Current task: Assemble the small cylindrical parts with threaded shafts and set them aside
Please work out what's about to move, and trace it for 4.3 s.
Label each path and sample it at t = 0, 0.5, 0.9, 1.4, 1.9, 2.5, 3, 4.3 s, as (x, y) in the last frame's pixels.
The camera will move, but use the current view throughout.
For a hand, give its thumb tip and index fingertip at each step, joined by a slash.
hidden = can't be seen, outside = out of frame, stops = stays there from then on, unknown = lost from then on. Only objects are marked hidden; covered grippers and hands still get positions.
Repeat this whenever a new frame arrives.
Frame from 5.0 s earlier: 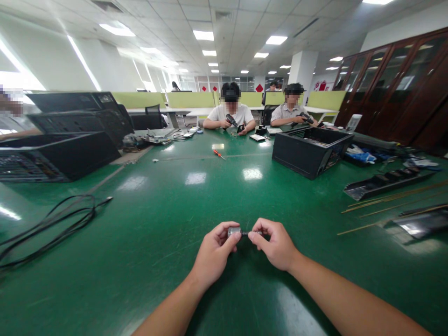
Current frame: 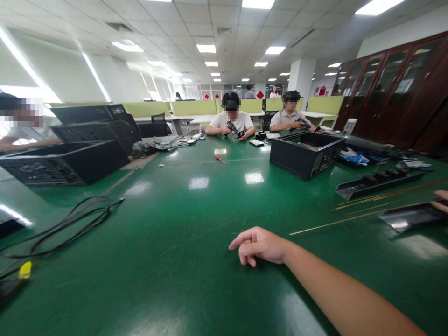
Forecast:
right hand: (239, 255)/(230, 251) (238, 256)/(229, 253) (237, 256)/(227, 243) (240, 245)/(236, 217) (240, 248)/(238, 234) (238, 246)/(240, 237) (238, 242)/(240, 237) (238, 240)/(242, 241)

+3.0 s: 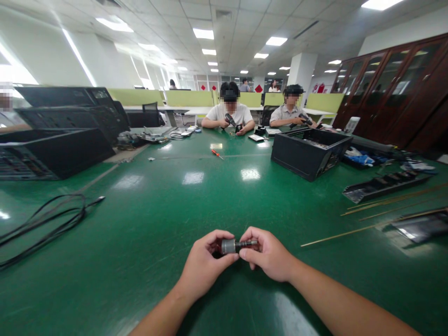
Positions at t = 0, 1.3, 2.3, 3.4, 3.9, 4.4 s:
left hand: (238, 255)/(234, 242) (240, 262)/(235, 244) (242, 266)/(236, 246) (239, 260)/(233, 241) (236, 257)/(230, 239) (232, 259)/(226, 239)
right hand: (240, 255)/(243, 248) (240, 253)/(245, 253) (240, 255)/(245, 259) (243, 250)/(247, 248) (243, 249)/(247, 249) (243, 252)/(246, 254)

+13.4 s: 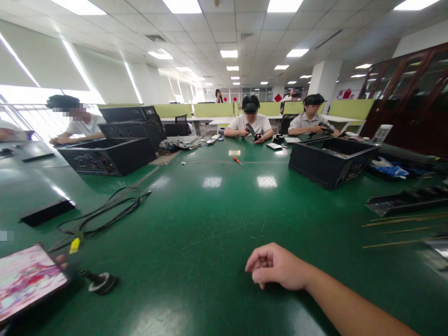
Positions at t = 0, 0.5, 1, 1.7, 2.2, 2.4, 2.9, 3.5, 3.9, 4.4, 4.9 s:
small metal cylinder with threaded shaft: (99, 282) (99, 282) (144, 259) (256, 243) (253, 239) (253, 240) (253, 240) (252, 239) stops
right hand: (251, 283)/(248, 275) (251, 284)/(247, 274) (249, 283)/(246, 273) (265, 258)/(256, 241) (258, 254)/(256, 250) (258, 254)/(257, 250) (259, 253)/(259, 250) (259, 251)/(260, 248) (260, 250)/(261, 247) stops

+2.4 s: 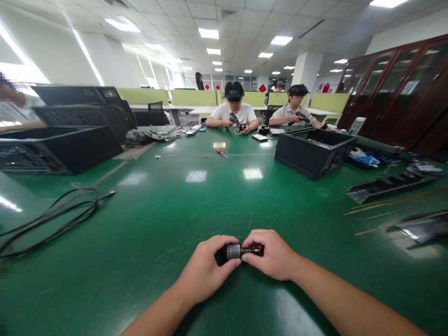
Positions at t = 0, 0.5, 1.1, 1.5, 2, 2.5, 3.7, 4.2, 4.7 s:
small metal cylinder with threaded shaft: (238, 251) (237, 251) (236, 250) (236, 249) (234, 248) (234, 248) (232, 245) stops
left hand: (237, 260)/(241, 247) (238, 261)/(242, 247) (237, 259)/(241, 245) (236, 259)/(239, 245) (236, 256)/(238, 243) (235, 256)/(237, 242) (234, 252)/(236, 239) stops
right hand: (245, 259)/(243, 254) (246, 257)/(246, 254) (245, 256)/(246, 252) (246, 254)/(247, 250) (247, 253)/(248, 249) (247, 252)/(248, 249) (252, 248)/(252, 246) (253, 245)/(253, 245) (253, 244)/(254, 244)

